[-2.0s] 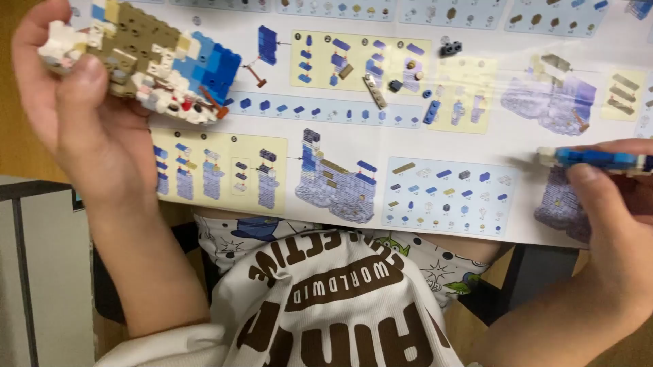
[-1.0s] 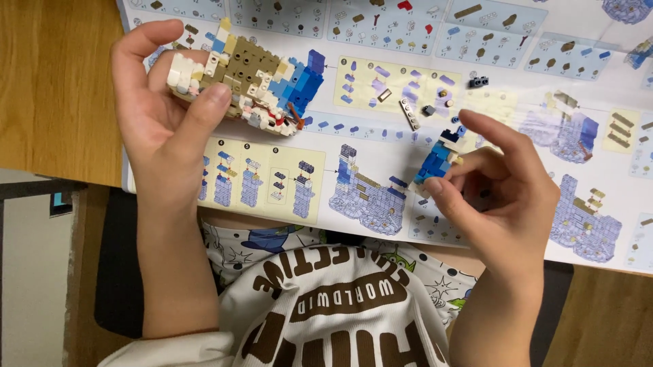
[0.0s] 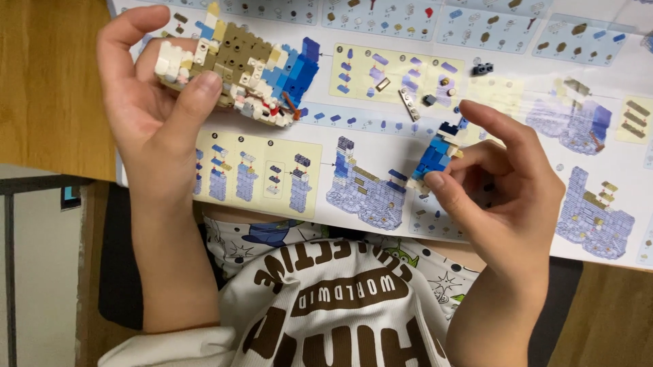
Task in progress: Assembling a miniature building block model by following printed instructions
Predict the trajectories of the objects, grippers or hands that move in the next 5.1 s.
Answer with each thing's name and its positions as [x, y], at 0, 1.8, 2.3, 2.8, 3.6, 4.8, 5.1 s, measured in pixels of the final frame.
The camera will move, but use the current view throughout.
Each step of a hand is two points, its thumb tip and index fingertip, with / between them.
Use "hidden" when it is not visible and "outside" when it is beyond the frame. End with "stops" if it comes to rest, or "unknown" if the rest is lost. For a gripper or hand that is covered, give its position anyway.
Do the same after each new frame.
small blue and white block column: [435, 158] hidden hidden [558, 239] [421, 162] [427, 158] [421, 159]
left hand: [215, 76]/[160, 23] [217, 79]/[164, 19] [221, 77]/[168, 19] [220, 76]/[168, 18] [220, 76]/[171, 20] [226, 82]/[180, 27] [226, 81]/[180, 27]

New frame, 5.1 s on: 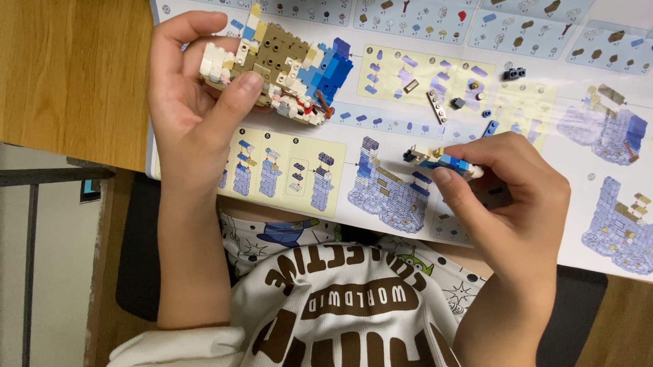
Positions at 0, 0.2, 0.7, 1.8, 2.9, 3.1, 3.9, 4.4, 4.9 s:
tan, white and blue block model: [278, 66] [277, 65] [279, 67] [281, 67] [283, 67] [283, 67] [297, 77] [345, 91] [403, 141]
small blue and white block column: [444, 162] [444, 162] [460, 151] [456, 149] [415, 208] [410, 207] [425, 167] [460, 140] [515, 159]
left hand: [256, 77]/[216, 24] [257, 77]/[217, 24] [258, 77]/[218, 25] [259, 79]/[220, 28] [261, 77]/[222, 28] [262, 78]/[223, 25] [276, 86]/[244, 31] [324, 110]/[299, 47] [378, 154]/[378, 78]
right hand: [442, 168]/[446, 159] [442, 166]/[447, 152] [451, 167]/[471, 153] [440, 165]/[486, 113] [446, 212]/[391, 182] [442, 210]/[387, 179] [433, 180]/[437, 119] [455, 155]/[490, 91] [520, 180]/[535, 113]

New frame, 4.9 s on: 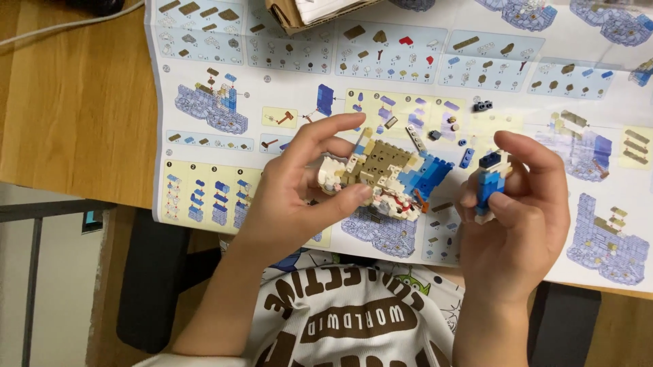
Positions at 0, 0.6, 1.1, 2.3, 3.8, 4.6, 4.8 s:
tan, white and blue block model: [386, 176] [314, 138] [318, 136] [331, 155] [404, 229] stops
small blue and white block column: [491, 186] [492, 186] [491, 185] [481, 183] [434, 193] [430, 192] [431, 188]
left hand: [364, 189]/[360, 122] [289, 153]/[271, 102] [290, 150]/[276, 96] [309, 170]/[304, 114] [405, 204]/[435, 146] [408, 212]/[443, 147] [407, 215]/[443, 152]
right hand: [497, 204]/[504, 144] [497, 207]/[509, 143] [498, 205]/[507, 143] [484, 198]/[502, 143] [434, 195]/[438, 176] [428, 197]/[424, 195] [426, 194]/[420, 191]

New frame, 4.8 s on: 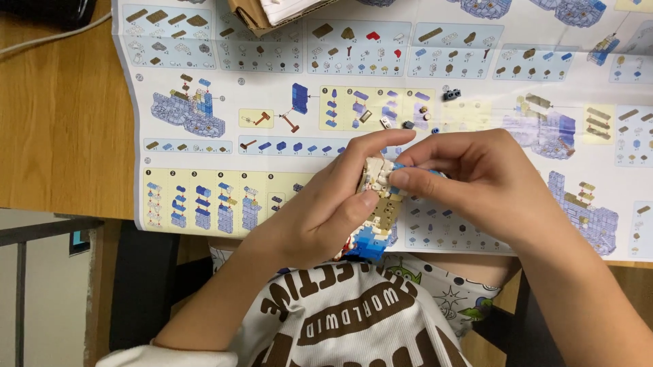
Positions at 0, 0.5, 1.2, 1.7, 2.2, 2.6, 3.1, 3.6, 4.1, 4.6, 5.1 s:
tan, white and blue block model: [377, 212] [374, 206] [371, 207] [370, 205] [371, 208] [331, 180] [341, 187] [297, 165] [279, 142] [286, 148] [292, 155]
small blue and white block column: [401, 171] [393, 167] [393, 170] [406, 163] [373, 144] [340, 123] [348, 135] [317, 103] [310, 85] [319, 94] [320, 104]
left hand: [373, 195]/[406, 133] [378, 188]/[418, 140] [374, 192]/[419, 144] [369, 185]/[409, 140] [366, 182]/[402, 126] [305, 172]/[311, 101] [316, 192]/[317, 117] [277, 158]/[285, 100] [251, 109]/[269, 86] [259, 116]/[290, 91] [271, 129]/[307, 94]
right hand: [396, 177]/[391, 175] [390, 168]/[381, 166] [387, 171]/[370, 151] [374, 164]/[358, 147] [371, 162]/[368, 169] [370, 158]/[352, 146] [363, 152]/[367, 153] [322, 136]/[325, 137] [306, 116]/[311, 116] [304, 105]/[307, 110] [306, 115]/[311, 116]

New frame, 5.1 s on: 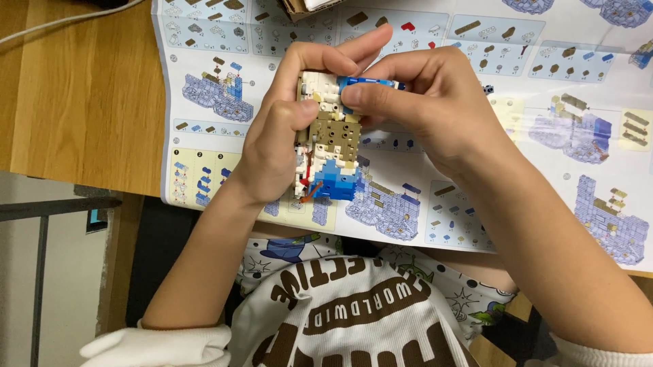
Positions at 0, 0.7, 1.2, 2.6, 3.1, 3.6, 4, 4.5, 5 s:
tan, white and blue block model: [330, 137] [367, 110] [400, 95] [404, 153] [404, 161] [397, 166] [400, 166] [400, 167] [410, 229]
small blue and white block column: [362, 87] [371, 52] [356, 44] [354, 127] [355, 154] [348, 153] [351, 151] [355, 151] [351, 198]
left hand: [317, 106]/[353, 75] [325, 87]/[350, 41] [348, 123]/[337, 62] [365, 142]/[360, 133] [372, 167]/[375, 142] [364, 174]/[374, 145] [368, 171]/[376, 147] [370, 173]/[368, 152] [388, 222]/[381, 209]
right hand: [345, 98]/[349, 100] [370, 48]/[383, 77] [457, 121]/[466, 66] [453, 162]/[463, 137] [448, 169]/[442, 150] [443, 165]/[435, 149] [440, 167]/[430, 152] [428, 172]/[424, 155] [439, 227]/[448, 219]

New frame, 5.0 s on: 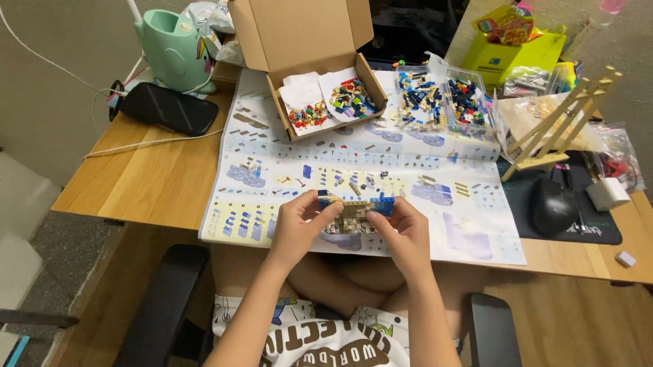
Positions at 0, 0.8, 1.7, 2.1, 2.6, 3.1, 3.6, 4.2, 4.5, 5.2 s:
tan, white and blue block model: [354, 214] [351, 256] [354, 275] [358, 263] [363, 193] [299, 177] [444, 227] [328, 166] [337, 177] [342, 169]
small blue and white block column: [325, 200] [326, 236] [329, 255] [332, 241] [337, 171] [262, 167] [398, 194] [293, 156] [303, 163] [311, 152]
left hand: [343, 207]/[340, 206] [332, 240]/[337, 240] [340, 275]/[332, 229] [341, 250]/[341, 222] [340, 172]/[341, 156] [266, 165]/[265, 148] [407, 201]/[401, 158] [294, 155]/[291, 141] [305, 163]/[302, 148] [315, 152]/[312, 136]
right hand: [367, 213]/[370, 208] [369, 254]/[370, 248] [378, 265]/[381, 251] [380, 254]/[380, 241] [382, 186]/[383, 168] [388, 195]/[397, 172] [392, 184]/[390, 163] [481, 186]/[457, 162] [452, 184]/[431, 164] [422, 169]/[401, 154]

